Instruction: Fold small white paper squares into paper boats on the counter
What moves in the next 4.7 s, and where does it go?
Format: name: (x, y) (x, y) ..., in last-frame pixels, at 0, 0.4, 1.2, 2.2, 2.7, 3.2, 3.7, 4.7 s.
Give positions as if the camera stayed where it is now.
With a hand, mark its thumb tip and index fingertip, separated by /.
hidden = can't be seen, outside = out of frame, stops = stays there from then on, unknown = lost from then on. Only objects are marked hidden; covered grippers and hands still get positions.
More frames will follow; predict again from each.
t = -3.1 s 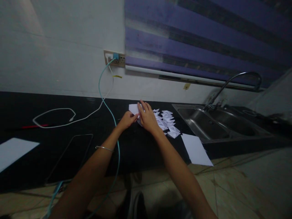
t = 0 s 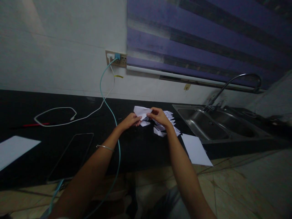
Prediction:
left hand: (143, 117)/(138, 125) (140, 112)/(138, 107) (135, 112)/(137, 110) (132, 109)/(134, 110) (138, 113)/(138, 115) (140, 116)/(139, 119) (141, 117)/(140, 118) (139, 115)/(135, 120)

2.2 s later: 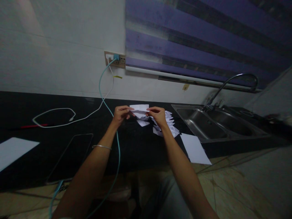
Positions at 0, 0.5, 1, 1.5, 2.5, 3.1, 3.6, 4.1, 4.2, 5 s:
left hand: (131, 109)/(133, 111) (138, 113)/(138, 115) (140, 117)/(138, 119) (140, 117)/(140, 118) (138, 115)/(134, 120) (136, 111)/(138, 111) (137, 110)/(136, 112) (136, 110)/(136, 113) (137, 110)/(136, 113) (141, 113)/(141, 115)
right hand: (147, 112)/(147, 110) (147, 113)/(146, 111) (144, 113)/(147, 110) (143, 118)/(143, 117) (145, 113)/(147, 116) (148, 110)/(146, 108) (147, 109)/(146, 111) (147, 107)/(146, 110) (147, 107)/(146, 110) (145, 109)/(146, 110)

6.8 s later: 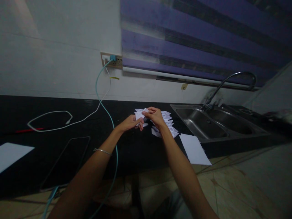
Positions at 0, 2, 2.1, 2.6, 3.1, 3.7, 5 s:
small folded white paper: (140, 116) (139, 115) (139, 115) (139, 117) (137, 118) (136, 121) (136, 113)
left hand: (145, 119)/(143, 126) (137, 108)/(143, 117) (137, 110)/(141, 116) (144, 119)/(141, 123) (141, 116)/(140, 122) (142, 115)/(142, 121) (134, 107)/(133, 112)
right hand: (143, 113)/(144, 111) (143, 113)/(142, 111) (144, 113)/(142, 112) (144, 115)/(143, 116) (142, 113)/(143, 106) (141, 117)/(140, 116) (139, 119)/(139, 116)

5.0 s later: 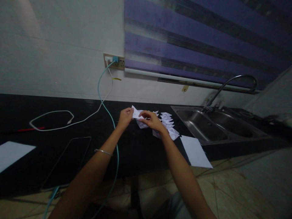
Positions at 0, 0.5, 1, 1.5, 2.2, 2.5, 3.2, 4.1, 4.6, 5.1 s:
small folded white paper: (137, 114) (137, 117) (136, 114) (138, 109) (139, 107) (138, 107) (141, 109) stops
left hand: (135, 108)/(134, 113) (137, 112)/(136, 113) (133, 107)/(134, 112) (137, 109)/(136, 112) (138, 110)/(138, 112) (137, 108)/(137, 109) (138, 111)/(140, 120) (138, 110)/(139, 115) stops
right hand: (140, 120)/(140, 117) (140, 124)/(139, 121) (142, 116)/(140, 118) (142, 113)/(143, 113) (148, 108)/(148, 106) (144, 109)/(144, 108) (148, 108)/(149, 106) (148, 109)/(149, 109) (149, 109)/(152, 108) (152, 108)/(151, 107)

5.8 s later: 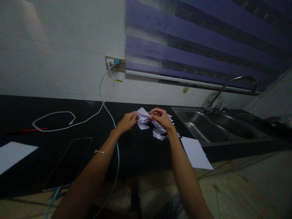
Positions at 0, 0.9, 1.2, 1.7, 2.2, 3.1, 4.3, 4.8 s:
small folded white paper: (143, 113) (142, 116) (141, 112) (140, 111) (140, 110) (143, 113) (141, 119) (140, 114)
left hand: (138, 113)/(138, 119) (140, 116)/(139, 122) (139, 113)/(138, 119) (139, 112)/(138, 119) (136, 110)/(136, 117) (142, 117)/(142, 115) (139, 120)/(143, 117) (138, 115)/(139, 111)
right hand: (150, 117)/(150, 114) (149, 119)/(151, 117) (151, 113)/(152, 111) (147, 110)/(151, 110) (144, 113)/(144, 111) (144, 117)/(144, 116) (143, 120)/(144, 119) (146, 115)/(142, 112)

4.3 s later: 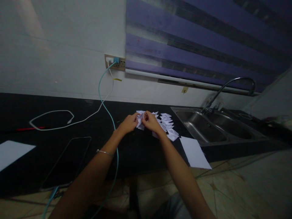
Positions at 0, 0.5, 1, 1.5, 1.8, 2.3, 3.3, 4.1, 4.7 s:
left hand: (139, 120)/(142, 116) (137, 115)/(138, 110) (142, 115)/(143, 115) (143, 120)/(142, 121) (143, 118)/(143, 123) (145, 120)/(144, 128) (138, 113)/(137, 125) (138, 113)/(138, 113) (139, 117)/(137, 121)
right hand: (142, 119)/(144, 118) (145, 114)/(141, 112) (145, 116)/(141, 112) (141, 116)/(141, 116) (142, 116)/(143, 116) (142, 116)/(141, 118) (141, 118)/(141, 117) (141, 119)/(141, 117) (139, 122)/(138, 121)

